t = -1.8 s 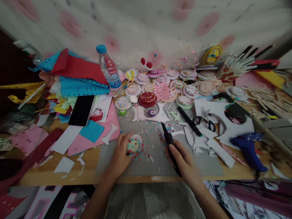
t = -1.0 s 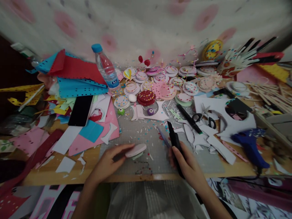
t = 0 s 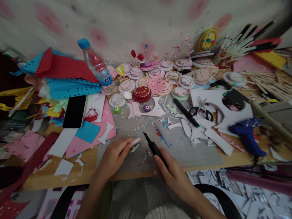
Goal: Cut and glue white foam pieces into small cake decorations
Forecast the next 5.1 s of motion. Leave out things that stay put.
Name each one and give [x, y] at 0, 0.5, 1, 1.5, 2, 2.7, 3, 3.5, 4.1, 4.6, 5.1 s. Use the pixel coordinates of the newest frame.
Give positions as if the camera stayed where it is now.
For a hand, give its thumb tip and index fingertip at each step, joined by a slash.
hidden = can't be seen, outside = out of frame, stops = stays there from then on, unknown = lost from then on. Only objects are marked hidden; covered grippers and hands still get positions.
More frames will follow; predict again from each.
black utility knife: [156, 152] [156, 152] [151, 161] [152, 160] [151, 159] [152, 160] [151, 159] [151, 160] [159, 161] [152, 161] [151, 159]
right hand: [156, 156]/[149, 148] [158, 158]/[152, 146] [153, 168]/[148, 149] [154, 167]/[149, 147] [154, 166]/[149, 147] [155, 168]/[149, 148] [155, 167]/[149, 147] [155, 169]/[149, 148] [161, 170]/[155, 149] [154, 168]/[149, 148] [154, 165]/[148, 147]

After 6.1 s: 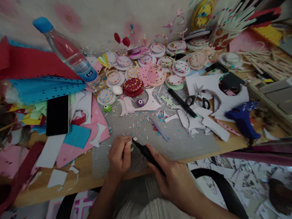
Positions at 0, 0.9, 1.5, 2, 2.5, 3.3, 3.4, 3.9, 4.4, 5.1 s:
round white foam cake with green top and red and blue dots: [133, 144] [133, 143] [132, 144] [132, 144] [118, 137] [115, 144] [115, 148] [122, 150] [125, 151] [124, 145]
black utility knife: [149, 157] [149, 157] [150, 154] [155, 151] [165, 137] [161, 132] [160, 140] [151, 154] [154, 157] [161, 145]
left hand: [128, 145]/[133, 143] [127, 145]/[134, 144] [128, 145]/[134, 143] [128, 146]/[135, 143] [108, 131]/[113, 132] [120, 160]/[117, 130] [119, 161]/[118, 131] [128, 162]/[125, 137] [132, 161]/[126, 140] [136, 146]/[121, 134]
right hand: [153, 163]/[146, 144] [153, 163]/[146, 144] [153, 162]/[145, 144] [154, 155]/[148, 138] [163, 143]/[159, 134] [160, 139]/[159, 140] [155, 145]/[154, 142] [151, 161]/[149, 152] [153, 164]/[153, 151] [160, 153]/[159, 147]

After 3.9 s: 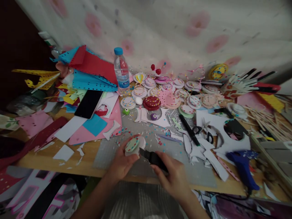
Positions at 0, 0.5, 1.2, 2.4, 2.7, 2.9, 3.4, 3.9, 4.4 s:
black utility knife: [155, 159] [157, 162] [164, 157] [156, 153] [155, 151] [156, 155] [156, 156] [156, 158] [169, 170]
left hand: [139, 155]/[138, 136] [141, 157]/[138, 140] [142, 149]/[133, 134] [143, 153]/[140, 136] stops
right hand: [154, 165]/[153, 157] [156, 168]/[157, 158] [163, 162]/[161, 158] [160, 164]/[156, 143] [164, 169]/[156, 144] [166, 176]/[158, 147] [163, 175]/[158, 149] [162, 176]/[159, 150] [171, 180]/[168, 157]

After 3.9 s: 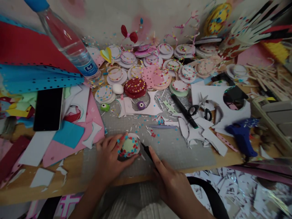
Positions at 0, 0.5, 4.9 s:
round white foam cake with green top and red and blue dots: [129, 145] [129, 144] [110, 145]
black utility knife: [151, 155] [166, 167] [150, 148]
left hand: [135, 153]/[128, 135] [135, 153]/[126, 136] [116, 151]/[111, 136]
right hand: [159, 171]/[152, 148] [169, 177]/[163, 153] [153, 156]/[157, 149]

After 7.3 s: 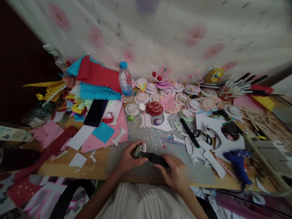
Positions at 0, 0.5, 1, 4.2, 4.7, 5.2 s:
round white foam cake with green top and red and blue dots: [139, 150] [139, 153] [140, 146] [189, 87] [189, 87] hidden
black utility knife: [156, 159] [187, 148] [158, 143] [164, 145] stops
left hand: [146, 159]/[143, 143] [144, 161]/[145, 146] [144, 152]/[144, 133] unknown
right hand: [156, 164]/[159, 159] [186, 153]/[187, 152] [164, 148]/[162, 143] [186, 89]/[186, 87] [185, 90]/[186, 87] [196, 127]/[189, 121]

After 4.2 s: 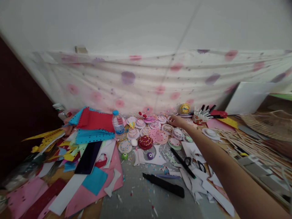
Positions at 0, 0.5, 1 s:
right hand: [169, 122]/[168, 120] [168, 123]/[168, 120] [182, 155]/[175, 151]

